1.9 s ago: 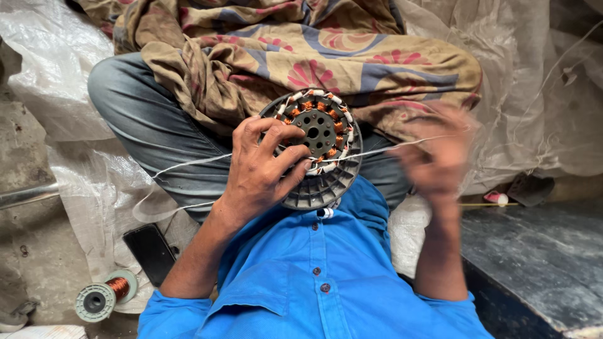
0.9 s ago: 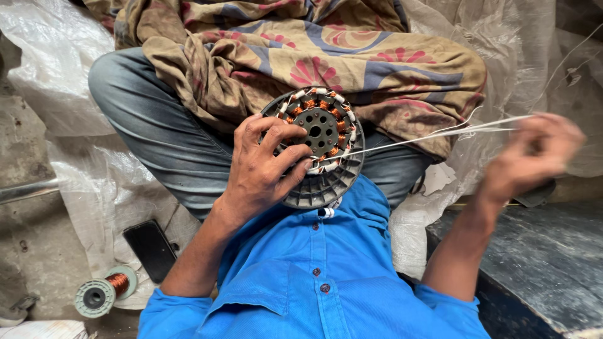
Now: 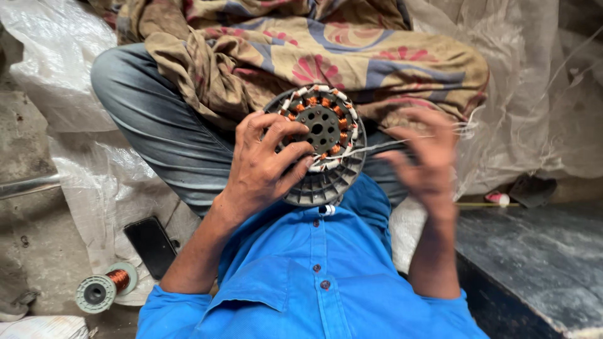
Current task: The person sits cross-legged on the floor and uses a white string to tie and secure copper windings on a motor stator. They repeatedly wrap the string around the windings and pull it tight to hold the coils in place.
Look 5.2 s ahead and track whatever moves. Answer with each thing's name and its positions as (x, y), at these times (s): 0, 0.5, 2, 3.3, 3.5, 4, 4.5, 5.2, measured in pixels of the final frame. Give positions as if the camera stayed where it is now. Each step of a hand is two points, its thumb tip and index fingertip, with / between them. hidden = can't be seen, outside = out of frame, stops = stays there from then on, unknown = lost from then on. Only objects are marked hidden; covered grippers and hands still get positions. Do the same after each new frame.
white string: (386, 147) (330, 221) (287, 230) (329, 255) (333, 242) (311, 117) (303, 12) (306, 26)
motor stator with copper windings: (317, 129) (316, 128) (342, 121) (323, 141) (327, 166) stops
left hand: (309, 162)/(306, 151) (310, 162)/(305, 151) (317, 169)/(326, 154) (302, 183)/(307, 168) (317, 228)/(326, 207) (254, 138)/(257, 113) (286, 7)/outside (288, 30)/(285, 25)
right hand: (378, 159)/(395, 136) (330, 253)/(339, 238) (281, 261)/(274, 264) (349, 296)/(318, 302) (356, 271)/(334, 271) (356, 121)/(359, 110) (319, 13)/(326, 7) (338, 31)/(342, 26)

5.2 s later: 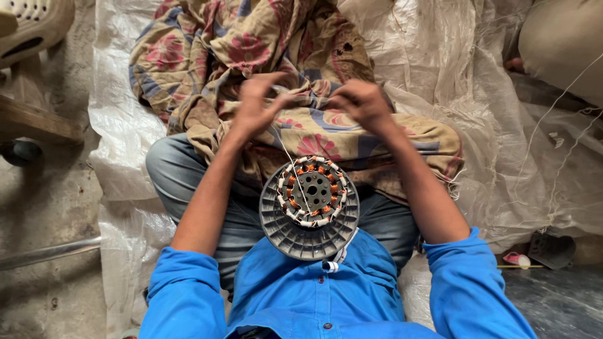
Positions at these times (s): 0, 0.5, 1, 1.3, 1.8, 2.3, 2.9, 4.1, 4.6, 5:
white string: (306, 94) (293, 66) (271, 86) (275, 122) (265, 111) (255, 106) (243, 101) (254, 124) (245, 137) (243, 137)
left hand: (293, 98)/(291, 95) (193, 41)/(179, 29) (197, 64)/(205, 61) (315, 141)/(322, 120) (304, 135)/(305, 114) (280, 96)/(269, 74) (243, 78)/(207, 52) (280, 201)/(280, 199) (356, 296)/(355, 274) (312, 230)/(311, 214)
right hand: (329, 95)/(332, 92) (362, 71)/(367, 70) (356, 108)/(357, 103) (321, 135)/(323, 127) (319, 129)/(322, 123) (331, 123)/(335, 118) (362, 116)/(364, 110) (366, 161)/(364, 150) (393, 192)/(382, 180) (338, 223)/(333, 213)

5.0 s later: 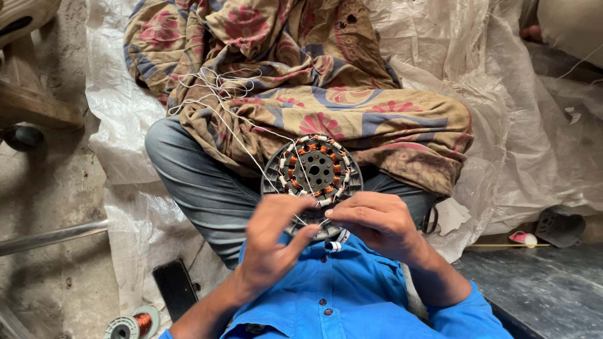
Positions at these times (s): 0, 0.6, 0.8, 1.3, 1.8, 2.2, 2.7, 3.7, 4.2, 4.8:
white string: (236, 132) (233, 126) (233, 126) (232, 126) (233, 121) (228, 116) stops
motor stator with copper windings: (314, 170) (312, 168) (312, 167) (312, 168) (312, 163) (308, 159) stops
left hand: (311, 227)/(309, 211) (316, 212)/(314, 207) (312, 202)/(311, 201) (317, 195)/(310, 193) (312, 187)/(309, 187) (291, 179)/(288, 182) (291, 179)/(288, 182) (298, 181)/(293, 182) (305, 187)/(300, 180) (306, 185)/(301, 174)
right hand: (338, 220)/(331, 209) (338, 208)/(336, 195) (341, 199)/(345, 193) (336, 199)/(338, 191) (342, 196)/(350, 191) (337, 171)/(337, 166) (325, 162)/(325, 158) (323, 157)/(320, 149) (321, 164)/(320, 156) (320, 173)/(324, 164)

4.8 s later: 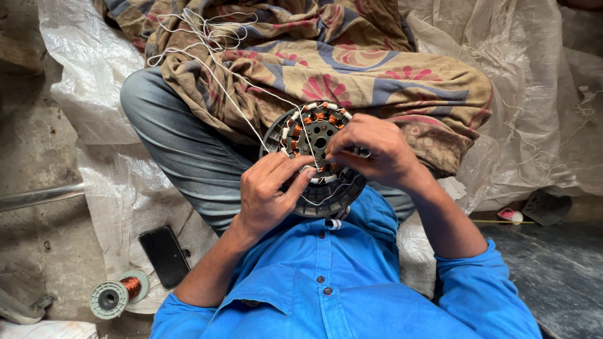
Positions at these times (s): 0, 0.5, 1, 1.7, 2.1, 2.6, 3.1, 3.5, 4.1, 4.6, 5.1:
white string: (226, 87) (235, 88) (233, 86) (230, 88) (228, 90) (259, 128) (258, 132) (309, 164) (311, 163) (356, 159) (372, 158)
left hand: (313, 172)/(310, 160) (328, 169)/(324, 161) (312, 171)/(310, 163) (318, 185)/(316, 164) (325, 186)/(325, 173) (342, 209)/(340, 196) (323, 238)/(326, 234) (304, 179)/(305, 175) (305, 169)/(304, 159) (294, 170)/(292, 154) (302, 170)/(301, 152)
right hand: (330, 159)/(336, 150) (339, 174)/(347, 165) (336, 160)/(344, 155) (327, 158)/(330, 151) (327, 163)/(329, 151) (318, 278)/(303, 263) (334, 222)/(328, 207) (524, 129)/(521, 123) (361, 186)/(373, 166) (504, 102)/(535, 103) (473, 132)/(478, 138)

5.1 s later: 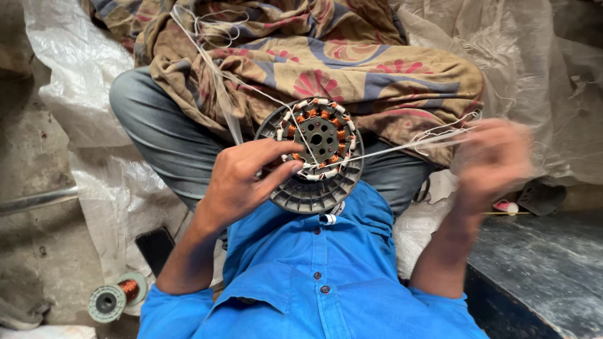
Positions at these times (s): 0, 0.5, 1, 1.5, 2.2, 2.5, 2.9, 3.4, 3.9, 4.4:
white string: (367, 155) (349, 169) (346, 167) (384, 162) (378, 153) (397, 143) (393, 150) (408, 151) (415, 160) (376, 174)
left hand: (299, 169)/(297, 151) (308, 179)/(309, 157) (311, 175)/(314, 156) (307, 177)/(309, 157) (305, 177)/(308, 155) (302, 178)/(307, 155) (308, 177)/(312, 153) (304, 178)/(306, 155) (299, 182)/(302, 158) (283, 135)/(272, 126)
right hand: (467, 129)/(472, 135) (373, 168)/(376, 164) (351, 179)/(359, 164) (437, 135)/(477, 115) (362, 177)/(376, 153) (498, 131)/(494, 136) (348, 176)/(359, 165) (386, 166)/(406, 143) (493, 124)/(496, 126) (356, 179)/(364, 171)

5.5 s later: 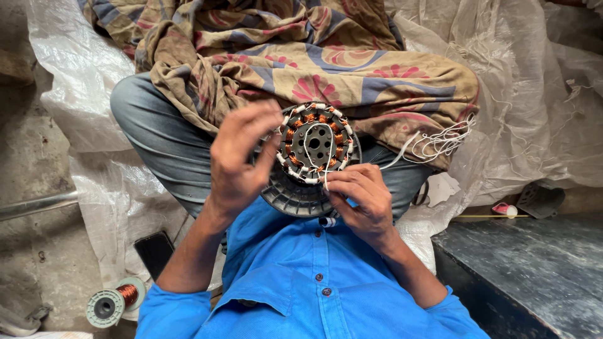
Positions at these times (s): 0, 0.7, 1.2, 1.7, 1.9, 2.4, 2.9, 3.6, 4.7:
white string: (377, 168) (387, 137) (389, 137) (405, 144) (408, 144) (435, 148) (417, 156) (393, 173) (379, 189)
left hand: (281, 138)/(281, 121) (312, 182)/(307, 164) (314, 183)/(314, 164) (314, 183)/(314, 162) (314, 182)/(314, 161) (314, 182)/(313, 163) (309, 179)/(312, 159) (308, 177)/(315, 159) (310, 268)/(284, 260)
right hand: (327, 190)/(327, 183) (318, 173)/(319, 167) (318, 150)/(317, 140) (349, 135)/(356, 120) (345, 178)/(356, 161) (531, 118)/(541, 123) (348, 178)/(352, 172) (300, 229)/(293, 220) (469, 98)/(472, 96)

